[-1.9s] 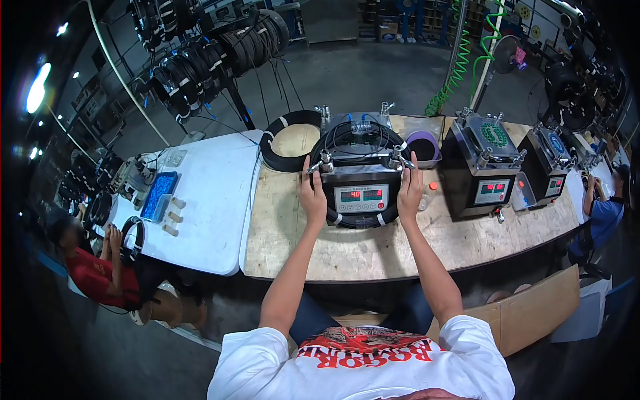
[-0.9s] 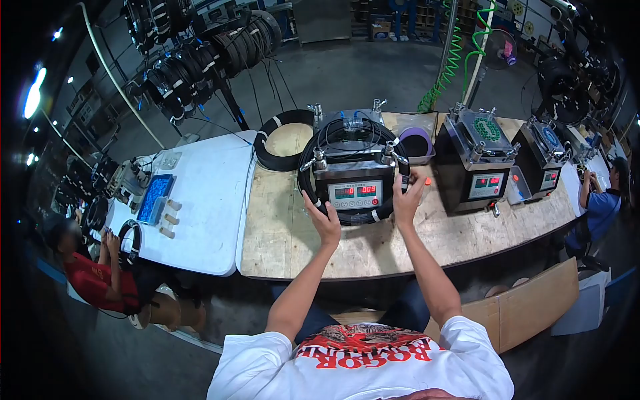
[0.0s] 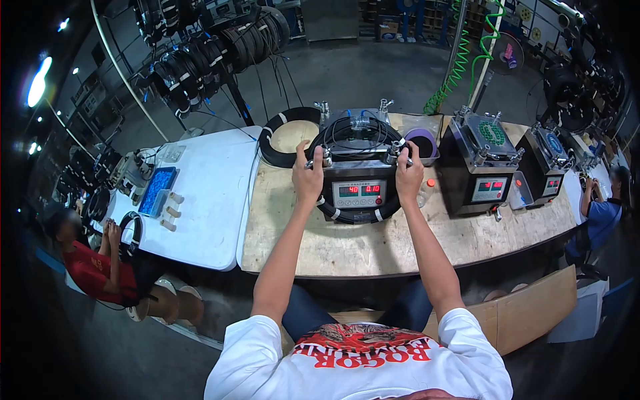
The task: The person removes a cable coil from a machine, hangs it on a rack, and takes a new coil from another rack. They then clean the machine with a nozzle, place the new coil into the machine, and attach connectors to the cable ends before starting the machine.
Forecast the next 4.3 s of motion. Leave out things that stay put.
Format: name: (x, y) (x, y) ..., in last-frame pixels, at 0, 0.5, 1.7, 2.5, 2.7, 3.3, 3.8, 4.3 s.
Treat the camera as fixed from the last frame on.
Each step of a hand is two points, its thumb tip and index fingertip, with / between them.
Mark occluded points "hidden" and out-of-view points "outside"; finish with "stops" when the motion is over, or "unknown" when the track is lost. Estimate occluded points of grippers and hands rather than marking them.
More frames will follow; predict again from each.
left hand: (319, 149)/(308, 144) (314, 149)/(312, 151) (327, 196)/(304, 195) (317, 158)/(303, 149) (315, 149)/(312, 149) (314, 149)/(311, 154) (322, 188)/(304, 186) (327, 195)/(305, 198)
right hand: (404, 149)/(407, 143) (403, 164)/(413, 151) (397, 173)/(413, 161) (405, 147)/(405, 140) (405, 148)/(405, 139) (406, 165)/(414, 150) (405, 165)/(414, 150) (393, 190)/(417, 174)

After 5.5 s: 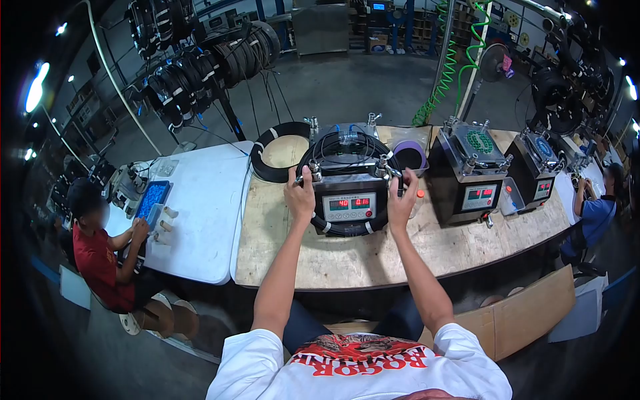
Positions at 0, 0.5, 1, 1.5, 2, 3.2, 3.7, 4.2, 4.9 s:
left hand: (305, 168)/(302, 169) (308, 176)/(298, 171) (313, 203)/(302, 200) (314, 202)/(298, 200) (304, 164)/(301, 163) (310, 196)/(295, 194) (315, 206)/(294, 208) (317, 203)/(296, 202) (301, 166)/(300, 160)
right hand: (394, 179)/(406, 170) (396, 160)/(392, 151) (390, 163)/(395, 154) (395, 177)/(403, 164) (395, 178)/(402, 164) (396, 160)/(395, 151) (391, 189)/(404, 175) (379, 212)/(388, 206) (381, 207)/(395, 196)

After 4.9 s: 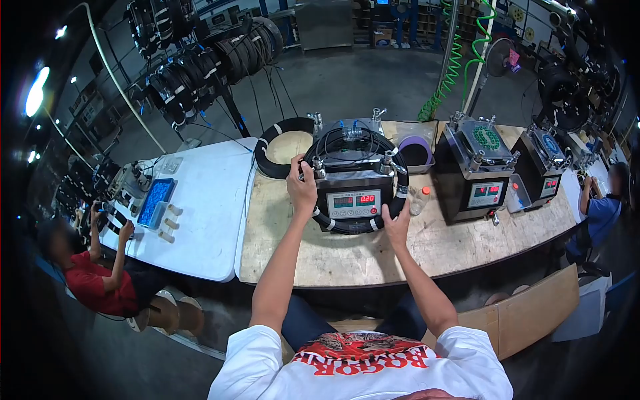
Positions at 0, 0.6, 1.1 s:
left hand: (304, 162)/(304, 157) (305, 163)/(302, 156) (320, 205)/(315, 207)
right hand: (386, 204)/(400, 193) (403, 155)/(397, 144) (402, 156)/(397, 148)

